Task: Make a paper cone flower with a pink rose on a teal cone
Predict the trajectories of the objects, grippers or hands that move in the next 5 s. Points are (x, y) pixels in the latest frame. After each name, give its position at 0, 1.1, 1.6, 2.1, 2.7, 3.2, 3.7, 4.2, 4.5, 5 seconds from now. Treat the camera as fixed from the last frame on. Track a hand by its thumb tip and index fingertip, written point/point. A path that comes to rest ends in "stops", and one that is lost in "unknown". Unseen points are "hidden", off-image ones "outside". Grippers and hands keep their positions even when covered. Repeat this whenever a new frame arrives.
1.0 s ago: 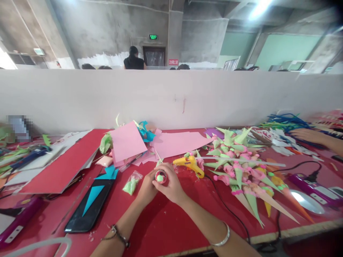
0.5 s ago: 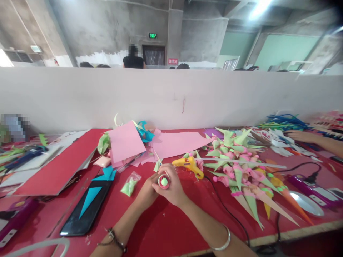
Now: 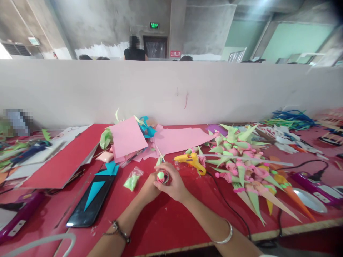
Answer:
teal paper cone with pink rose and green ball: (162, 177) (165, 178) (168, 172) (171, 168) (170, 165) (170, 166) (172, 166) (172, 168) (169, 169) (170, 171)
left hand: (164, 182)/(167, 182) (162, 182)/(167, 182) (165, 181)/(166, 178) (172, 189)/(170, 192) (170, 185)/(164, 189) (170, 184)/(167, 187) (169, 182)/(167, 184) (169, 183)/(168, 186) (169, 183)/(169, 187) (166, 182)/(168, 185)
right hand: (156, 183)/(155, 170) (157, 183)/(157, 175) (161, 176)/(161, 171) (163, 172)/(163, 171) (163, 171)/(163, 170) (164, 170)/(163, 168) (164, 171)/(164, 167) (165, 173)/(164, 169) (164, 175)/(163, 168) (162, 178)/(163, 170)

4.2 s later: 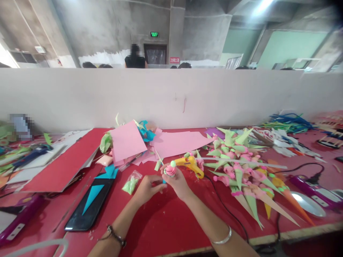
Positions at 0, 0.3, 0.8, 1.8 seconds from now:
teal paper cone with pink rose and green ball: (170, 171) (167, 172) (168, 174) (165, 177)
right hand: (162, 176)/(162, 172) (161, 177)/(161, 171) (160, 180)/(161, 172) (157, 185)/(158, 170)

